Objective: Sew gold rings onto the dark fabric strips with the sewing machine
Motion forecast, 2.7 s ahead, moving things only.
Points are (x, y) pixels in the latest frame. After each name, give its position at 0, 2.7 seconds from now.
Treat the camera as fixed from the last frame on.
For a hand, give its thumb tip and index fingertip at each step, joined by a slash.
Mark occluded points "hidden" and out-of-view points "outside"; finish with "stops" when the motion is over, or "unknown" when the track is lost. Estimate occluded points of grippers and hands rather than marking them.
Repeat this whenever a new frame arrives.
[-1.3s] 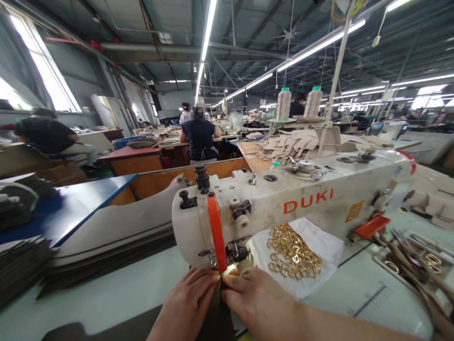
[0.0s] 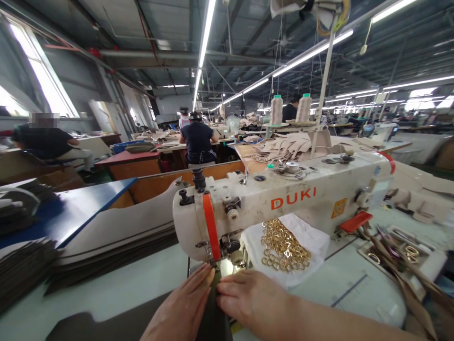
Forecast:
dark fabric panel: (131, 324) (140, 223)
left hand: (198, 298)/(217, 280) (136, 243)/(119, 227)

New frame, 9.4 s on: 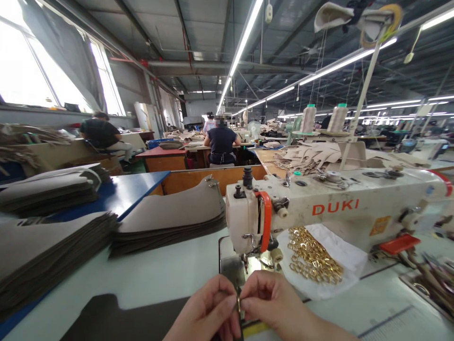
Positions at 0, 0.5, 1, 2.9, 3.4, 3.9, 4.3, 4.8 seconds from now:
dark fabric panel: (149, 320) (149, 320) (149, 320) (149, 320) (147, 328) (150, 338) outside outside
gold ring: (239, 304) (240, 307) hidden (236, 297) (233, 304) (227, 300) hidden hidden
small dark fabric strip: (239, 314) (235, 313) (236, 313) (240, 298) (241, 301) (235, 300) (241, 303) (247, 302)
left hand: (238, 295)/(235, 304) (246, 305)/(236, 306) (227, 328)/(230, 319) unknown
right hand: (239, 307)/(243, 303) (237, 309)/(238, 306) (234, 340)/(238, 316) (244, 306)/(239, 310) (251, 306)/(248, 315) (244, 304)/(238, 311) (240, 300)/(241, 307) (253, 304)/(247, 310)

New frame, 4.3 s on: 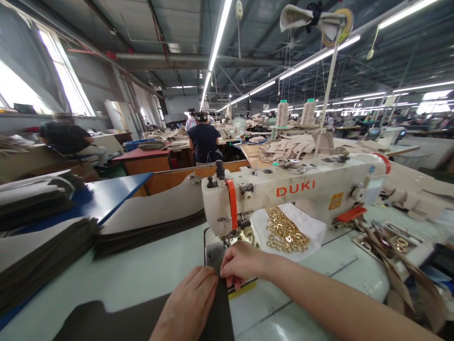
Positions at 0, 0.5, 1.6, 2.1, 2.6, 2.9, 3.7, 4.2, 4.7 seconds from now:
dark fabric panel: (142, 319) (144, 319) (149, 312) (150, 304) (150, 307) (147, 311) (159, 295) (168, 278) (167, 281)
left hand: (209, 281)/(221, 287) (214, 278)/(222, 287) (213, 276)/(224, 284) (210, 282)/(225, 287) (210, 280)/(225, 287) (209, 282)/(226, 286) (219, 267)/(233, 265) (222, 252)/(232, 252) (225, 250)/(232, 252)
right hand: (223, 277)/(223, 282) (233, 278)/(229, 284) (234, 329)/(236, 314) (222, 320)/(226, 314) (223, 316)/(226, 312) (224, 308)/(224, 297) (235, 286)/(234, 282) (236, 272)/(234, 270) (236, 272)/(234, 269)

